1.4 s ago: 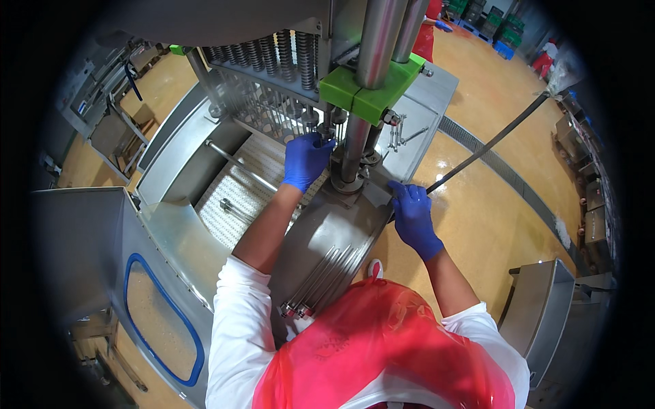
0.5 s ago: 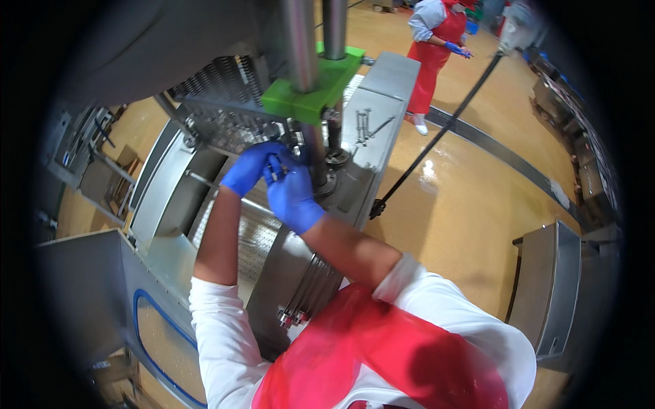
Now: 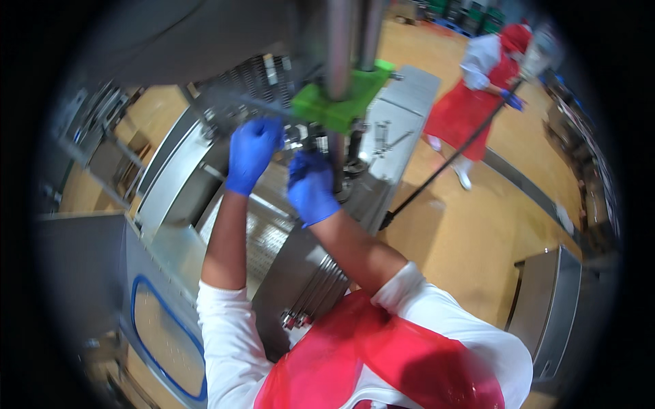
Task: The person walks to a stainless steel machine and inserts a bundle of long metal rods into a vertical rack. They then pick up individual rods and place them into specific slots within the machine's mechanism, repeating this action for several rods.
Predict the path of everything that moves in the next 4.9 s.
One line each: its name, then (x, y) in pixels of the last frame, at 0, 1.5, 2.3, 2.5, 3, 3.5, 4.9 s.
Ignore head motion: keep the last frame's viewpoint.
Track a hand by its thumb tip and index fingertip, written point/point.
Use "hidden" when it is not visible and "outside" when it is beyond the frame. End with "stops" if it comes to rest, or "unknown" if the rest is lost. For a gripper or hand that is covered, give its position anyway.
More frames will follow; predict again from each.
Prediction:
metal rod cluster with round hub: (298, 146) (299, 154) (300, 163) (308, 153) (305, 155) (309, 159) (301, 158)
flat notched metal wrench: (365, 199) (365, 199) (359, 213) (354, 189) (291, 205) (302, 161) (368, 197)
left hand: (271, 133)/(271, 129) (285, 152)/(281, 147) (308, 161)/(303, 159) (312, 160)/(307, 157) (310, 159)/(306, 158) (313, 163)/(307, 162) (309, 162)/(300, 161)
right hand: (296, 157)/(303, 155) (310, 216)/(301, 202) (380, 207)/(370, 198) (372, 207)/(362, 196) (327, 193)/(294, 199) (335, 183)/(320, 158) (389, 207)/(388, 197)

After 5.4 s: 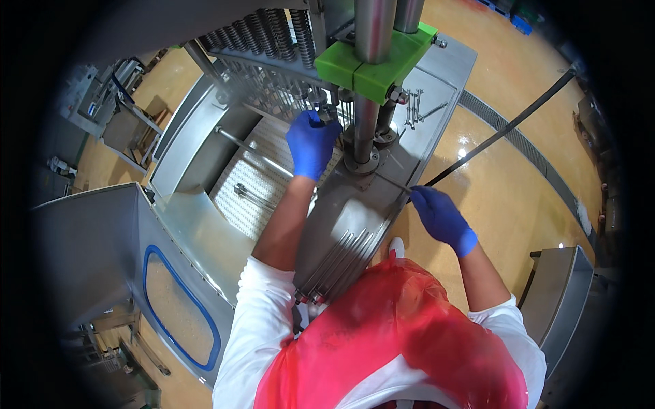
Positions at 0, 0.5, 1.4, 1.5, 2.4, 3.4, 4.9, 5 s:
metal rod cluster with round hub: (326, 118) (321, 122) (321, 121) (321, 120) (328, 118) (329, 119) (290, 151) (290, 134)
flat notched metal wrench: (394, 184) (335, 182) hidden hidden hidden hidden (401, 198) (401, 196)
left hand: (337, 122)/(326, 126) (321, 127)/(319, 122) (335, 121)/(318, 119) (337, 121)/(318, 118) (340, 117)/(324, 111) (343, 120)/(325, 112) (281, 119)/(275, 111) (292, 117)/(281, 102)
right hand: (413, 199)/(413, 195) (335, 188)/(335, 195) (312, 149)/(308, 148) (312, 148)/(310, 148) (316, 150)/(309, 147) (317, 153)/(310, 150) (417, 219)/(407, 198) (420, 210)/(406, 189)

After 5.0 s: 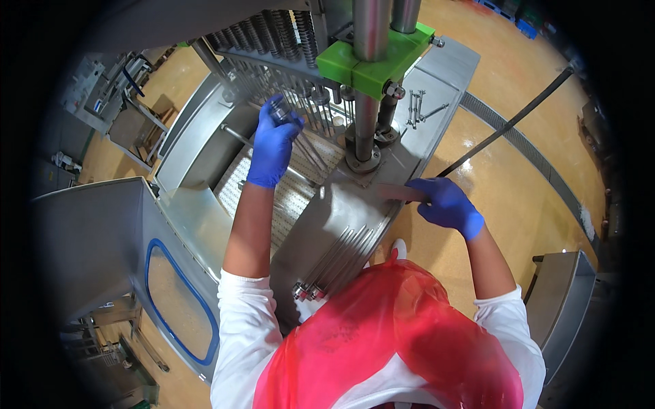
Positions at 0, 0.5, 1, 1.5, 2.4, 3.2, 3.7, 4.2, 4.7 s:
metal rod cluster with round hub: (293, 131) (307, 115) (331, 116) stops
flat notched metal wrench: (401, 192) (375, 199) (376, 198) (379, 200) (337, 217) (333, 112) (331, 115) (339, 118) (339, 113)
left hand: (294, 115)/(284, 100) (320, 117)/(305, 100) (343, 119)/(332, 106) (343, 120)/(334, 115) (342, 121)/(334, 115) (344, 120)/(335, 119) stops
right hand: (420, 207)/(406, 187) (401, 200)/(381, 185) (403, 199)/(383, 186) (399, 198)/(393, 183) (359, 218)/(362, 209) (359, 140)/(361, 127) (350, 146)/(356, 137) (358, 149)/(361, 138) (359, 146)/(361, 132)

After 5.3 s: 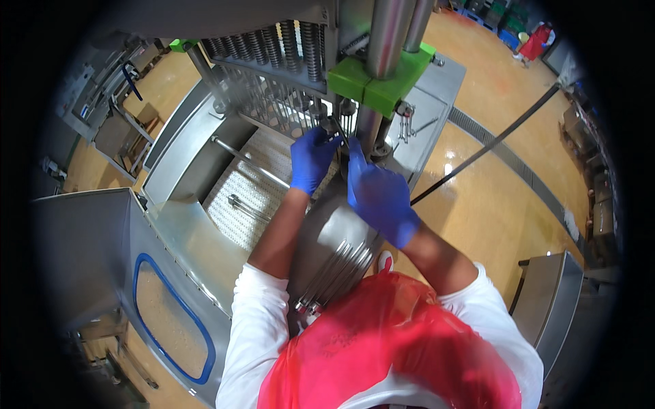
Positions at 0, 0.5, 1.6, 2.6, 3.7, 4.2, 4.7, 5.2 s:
flat notched metal wrench: (342, 133) (353, 186) (384, 202) (384, 202) (384, 202) (384, 202) (364, 204) (367, 204)
left hand: (339, 139)/(329, 135) (340, 139)/(331, 139) (337, 135)/(333, 135) (318, 69)/(327, 55) (318, 122)/(315, 119) (340, 135)/(327, 141) (339, 137)/(325, 140) (336, 135)/(327, 133)
right hand: (359, 175)/(355, 141) (390, 206)/(374, 187) (328, 170)/(330, 150) (326, 131)/(335, 125) (320, 146)/(322, 134) (318, 157)/(338, 136) (386, 210)/(382, 190) (396, 206)/(390, 200)

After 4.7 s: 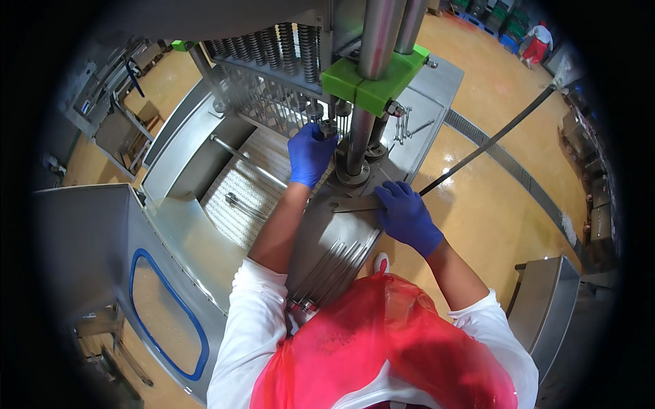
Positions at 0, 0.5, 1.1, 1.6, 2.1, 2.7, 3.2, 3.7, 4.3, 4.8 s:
metal rod cluster with round hub: (327, 131) (327, 130) (321, 137) (255, 126) (289, 143) (314, 131) (319, 128) (327, 130) stops
flat notched metal wrench: (359, 203) (362, 204) (364, 200) (359, 200) (357, 195) (357, 194) (356, 194) (357, 194) (352, 156) (332, 136)
left hand: (336, 137)/(322, 140) (333, 136)/(324, 133) (329, 139)/(321, 138) (253, 111)/(251, 108) (277, 126)/(276, 115) (327, 136)/(319, 121) (331, 131)/(321, 120) (338, 132)/(331, 127) (341, 135)/(335, 129) (340, 137)/(334, 129)
right hand: (381, 210)/(377, 190) (391, 207)/(384, 200) (385, 216)/(383, 209) (379, 213)/(376, 205) (378, 196)/(375, 189) (380, 197)/(372, 194) (380, 201)/(373, 192) (379, 201)/(375, 192) (381, 182)/(378, 167) (354, 160)/(350, 139)

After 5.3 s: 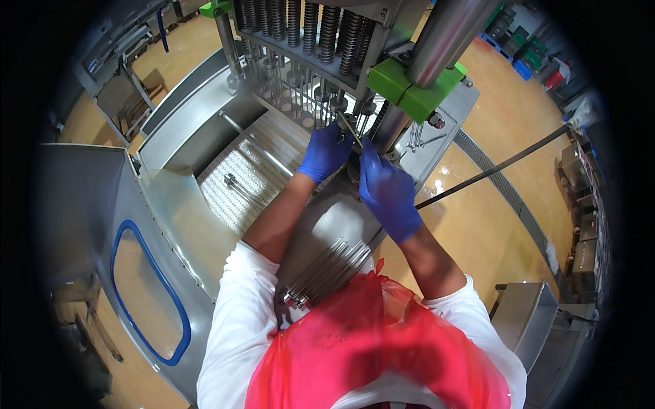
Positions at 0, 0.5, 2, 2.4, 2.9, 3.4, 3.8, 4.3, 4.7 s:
flat notched metal wrench: (352, 132) (358, 125) (360, 206) (361, 206) (358, 211) (357, 190) (366, 202) (388, 210) (388, 210)
left hand: (352, 136)/(349, 126) (354, 137)/(348, 129) (359, 130)/(353, 129) (361, 132)/(354, 129) (359, 130)/(351, 129) (360, 128)/(354, 123) (346, 130)/(342, 131) (342, 75)/(341, 60) (360, 85)/(357, 74)
right hand: (365, 161)/(366, 140) (371, 160)/(372, 136) (378, 212)/(374, 191) (378, 213)/(374, 191) (375, 210)/(373, 200) (365, 205)/(362, 191) (376, 206)/(375, 189) (344, 121)/(347, 121) (339, 126)/(348, 119)

